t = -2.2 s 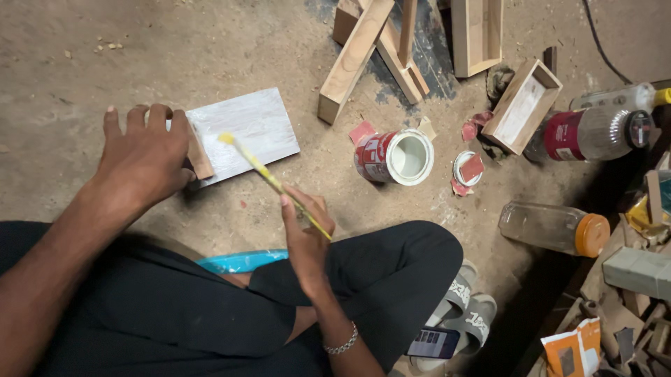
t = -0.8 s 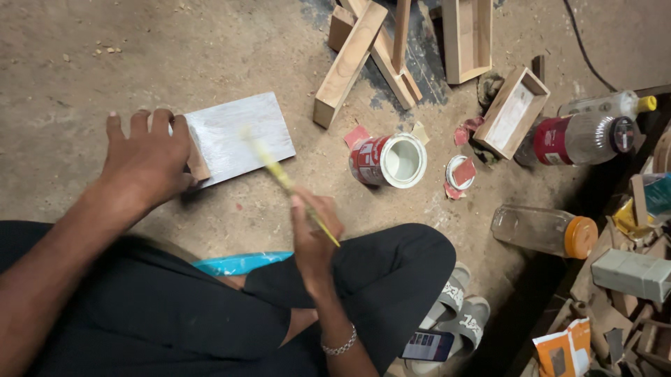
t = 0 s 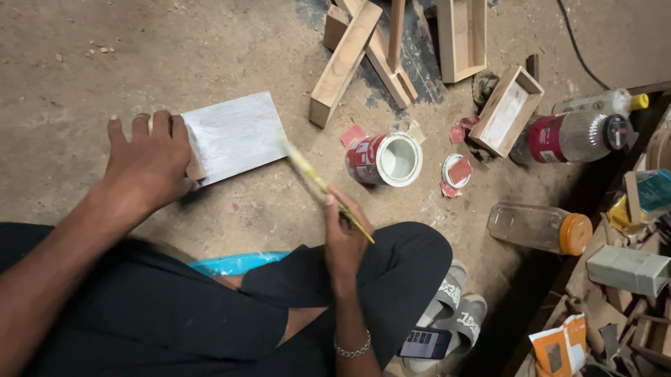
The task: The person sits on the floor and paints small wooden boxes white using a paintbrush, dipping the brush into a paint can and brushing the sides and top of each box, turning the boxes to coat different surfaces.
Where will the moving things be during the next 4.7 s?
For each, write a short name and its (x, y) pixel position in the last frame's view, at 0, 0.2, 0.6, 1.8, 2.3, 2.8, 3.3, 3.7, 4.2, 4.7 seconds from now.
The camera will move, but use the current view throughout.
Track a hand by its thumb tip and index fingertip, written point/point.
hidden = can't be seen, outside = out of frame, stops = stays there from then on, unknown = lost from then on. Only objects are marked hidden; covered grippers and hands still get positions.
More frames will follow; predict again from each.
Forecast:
yellow paintbrush: (326, 190) (334, 185) (334, 190) (325, 183) (327, 175) (332, 178) (328, 168) (316, 155) (295, 160) (286, 160)
left hand: (191, 189)/(173, 121) (193, 190)/(174, 120) (201, 192)/(179, 117) (199, 175)/(179, 113) (196, 169)/(175, 109) (199, 172)/(175, 110) (202, 172)/(177, 107) (206, 172)/(181, 106) (211, 170)/(187, 103) (208, 187)/(169, 111)
right hand: (331, 199)/(334, 187) (339, 196)/(342, 186) (340, 198)/(341, 187) (330, 198)/(333, 185) (328, 186)/(333, 174) (335, 189)/(339, 178) (332, 179)/(336, 169) (322, 164)/(324, 154) (307, 169)/(308, 161) (295, 172)/(298, 162)

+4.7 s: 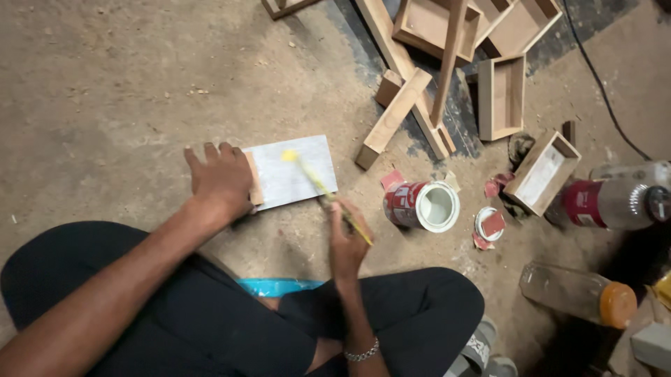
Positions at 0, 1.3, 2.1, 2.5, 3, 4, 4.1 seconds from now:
yellow paintbrush: (328, 195) (328, 196) (292, 211) (298, 222) (308, 230) (323, 216) (362, 214)
right hand: (335, 207)/(339, 197) (333, 209)/(337, 197) (298, 216)/(299, 208) (306, 231)/(308, 221) (317, 236)/(319, 228) (340, 224)/(342, 215) (364, 219)/(368, 211)

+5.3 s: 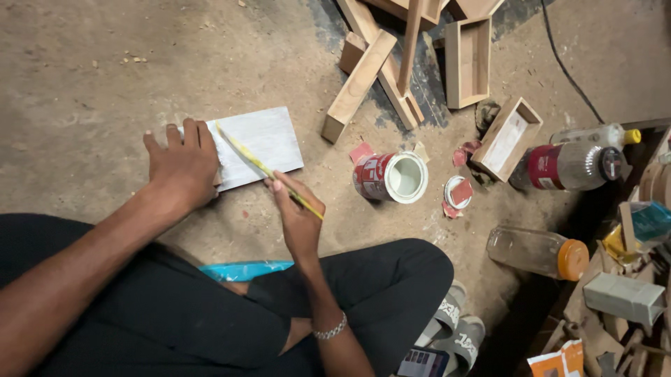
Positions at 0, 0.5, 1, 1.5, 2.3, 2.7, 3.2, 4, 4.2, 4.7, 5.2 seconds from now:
white-painted wooden box: (247, 151) (249, 149) (257, 146) (247, 125) (231, 174) (245, 184) (258, 175) (262, 171) (266, 171) (262, 168) (261, 171)
yellow paintbrush: (269, 174) (313, 163) (364, 180) (302, 192) (320, 184) (288, 176) (311, 173) (320, 173) (321, 173) (371, 205) (440, 220)
left hand: (223, 183)/(204, 106) (226, 192)/(207, 105) (251, 162)/(212, 119) (230, 112)/(214, 120) (218, 166)/(175, 120) (242, 171)/(199, 146) (217, 198)/(256, 125) (249, 209)/(260, 120) (260, 208)/(267, 127) (247, 197)/(257, 119) (241, 197)/(250, 120)
right hand: (283, 184)/(283, 172) (318, 174)/(319, 165) (380, 198)/(376, 188) (322, 213)/(316, 199) (310, 221)/(303, 197) (250, 211)/(278, 208) (271, 206)/(302, 203) (280, 199)/(310, 197) (281, 198)/(310, 196) (373, 234)/(358, 221) (456, 224)/(437, 219)

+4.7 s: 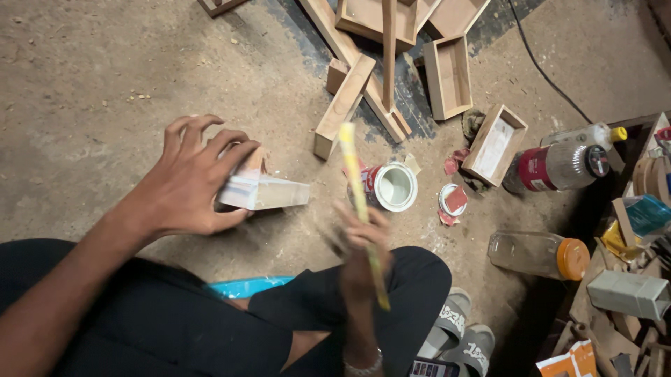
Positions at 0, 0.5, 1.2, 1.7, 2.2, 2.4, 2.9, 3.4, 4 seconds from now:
white-painted wooden box: (258, 186) (258, 190) (257, 189) (255, 190) (253, 170) (251, 167) (243, 164) stops
yellow paintbrush: (364, 215) (434, 226) (426, 209) (457, 227) (377, 212) (330, 210) (312, 212) (321, 212) (302, 219)
left hand: (245, 215)/(251, 142) (240, 216)/(245, 144) (237, 218)/(243, 143) (234, 212)/(243, 143) (242, 197)/(231, 129) (240, 195)/(228, 125) (221, 197)/(210, 123) stops
right hand: (367, 242)/(353, 231) (450, 229)/(432, 226) (429, 207)/(422, 201) (477, 233)/(465, 226) (412, 232)/(399, 221) (365, 228)/(353, 217) (341, 230)/(329, 214) (338, 232)/(330, 215) (323, 241)/(316, 225)

